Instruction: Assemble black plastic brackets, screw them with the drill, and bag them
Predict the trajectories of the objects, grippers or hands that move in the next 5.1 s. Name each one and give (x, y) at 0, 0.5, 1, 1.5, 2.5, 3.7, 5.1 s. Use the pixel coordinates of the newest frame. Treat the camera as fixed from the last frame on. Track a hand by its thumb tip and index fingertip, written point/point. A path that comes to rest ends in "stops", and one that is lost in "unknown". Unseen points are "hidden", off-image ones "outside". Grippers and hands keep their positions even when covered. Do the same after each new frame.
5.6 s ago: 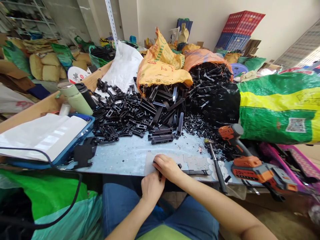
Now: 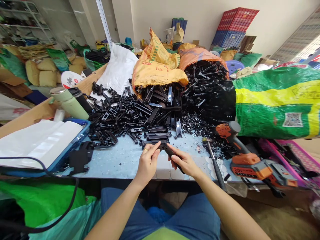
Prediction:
black plastic bracket body: (173, 155) (171, 154) (161, 147) (163, 161) (165, 164) (155, 166) (166, 163)
short black plastic link: (161, 145) (163, 147) (158, 145) hidden hidden hidden (159, 174)
long black forked bracket arm: hidden hidden hidden (201, 103) (178, 144) (175, 169) (182, 169)
left hand: (157, 150)/(160, 141) (161, 155)/(165, 144) (156, 151)/(156, 141) (160, 163)/(169, 159) (167, 154)/(166, 144) (172, 176)/(169, 166) (152, 163)/(156, 158)
right hand: (173, 156)/(168, 144) (168, 164)/(164, 147) (163, 155)/(161, 142) (201, 109)/(201, 108) (179, 143)/(176, 131) (181, 172)/(184, 169) (181, 156)/(180, 154)

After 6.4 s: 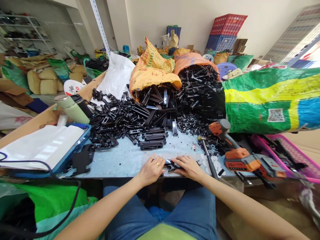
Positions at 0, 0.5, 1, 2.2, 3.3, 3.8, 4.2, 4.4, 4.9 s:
black plastic bracket body: (165, 164) (181, 199) (160, 153) (154, 153) stops
black plastic bracket body: (174, 127) (174, 127) (174, 126) (171, 172) (181, 161) (181, 161) (183, 156) (181, 156) (171, 161)
short black plastic link: hidden hidden hidden (113, 140) (113, 140) (114, 139) (112, 139) (132, 142) (162, 152)
left hand: (164, 169)/(166, 160) (168, 189)/(177, 197) (164, 158)/(163, 150) (122, 153)/(122, 152) (170, 162)/(168, 157) (120, 140)/(113, 140) (117, 137)/(113, 137) (134, 144)/(133, 141) (160, 155)/(162, 147)
right hand: (176, 172)/(174, 160) (192, 185)/(183, 195) (173, 131)/(178, 125) (171, 176)/(168, 165) (225, 155)/(224, 156) (228, 154)/(226, 148) (180, 156)/(184, 151) (179, 152)/(179, 146) (170, 153)/(166, 146)

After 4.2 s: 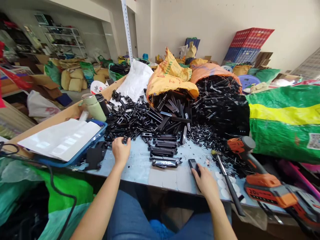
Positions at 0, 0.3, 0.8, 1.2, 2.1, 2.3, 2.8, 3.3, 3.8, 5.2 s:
black plastic bracket body: (195, 171) (195, 171) (183, 175) (177, 166) (171, 177) (169, 175) (165, 173) stops
short black plastic link: (125, 141) (143, 146) (174, 163) (173, 162) hidden hidden hidden hidden hidden (159, 183)
long black forked bracket arm: hidden hidden hidden hidden hidden (211, 132) (217, 145) (187, 190) (186, 186) (190, 180)
long black forked bracket arm: hidden hidden hidden hidden hidden (214, 135) (205, 203) hidden hidden hidden
left hand: (130, 139)/(125, 139) (147, 149)/(145, 146) (173, 166)/(175, 158) (172, 165)/(174, 155) (172, 177)/(182, 174) (174, 176)/(180, 172) (171, 174)/(176, 170) (172, 175)/(176, 170) (182, 189)/(178, 172) (143, 164)/(145, 157)
right hand: (192, 171)/(197, 165) (193, 166)/(192, 159) (183, 166)/(178, 156) (178, 172)/(177, 156) unknown

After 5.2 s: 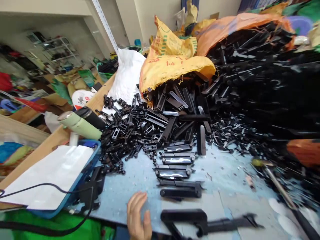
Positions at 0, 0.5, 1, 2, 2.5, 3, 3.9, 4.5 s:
black plastic bracket body: (181, 193) (181, 193) (186, 188) (179, 187) stops
black plastic bracket body: (183, 217) (183, 217) (183, 217) (183, 217) (183, 217) (184, 217) (193, 222) (188, 221)
long black forked bracket arm: (230, 223) (230, 223) (230, 223) (230, 223) (230, 223) (212, 224) (216, 220) (210, 218)
left hand: (145, 211)/(148, 198) (148, 206)/(150, 196) (185, 187)/(185, 180) (216, 166)/(217, 163) (156, 223)/(161, 211) (165, 226)/(169, 212) outside/(194, 225) outside/(200, 217)

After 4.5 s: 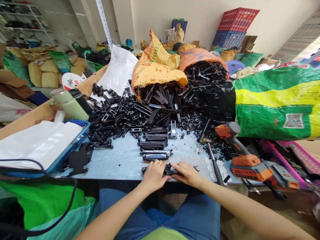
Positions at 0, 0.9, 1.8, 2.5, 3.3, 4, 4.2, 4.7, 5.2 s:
black plastic bracket body: (160, 169) (162, 166) (178, 203) (151, 172) stops
left hand: (169, 177)/(167, 166) (165, 176)/(162, 165) (169, 215)/(174, 182) (174, 153)/(163, 142) unknown
right hand: (175, 177)/(170, 165) (177, 177)/(181, 168) (174, 174)/(170, 164) (235, 143)/(244, 138) (222, 140)/(225, 140) (222, 138)/(224, 141) unknown

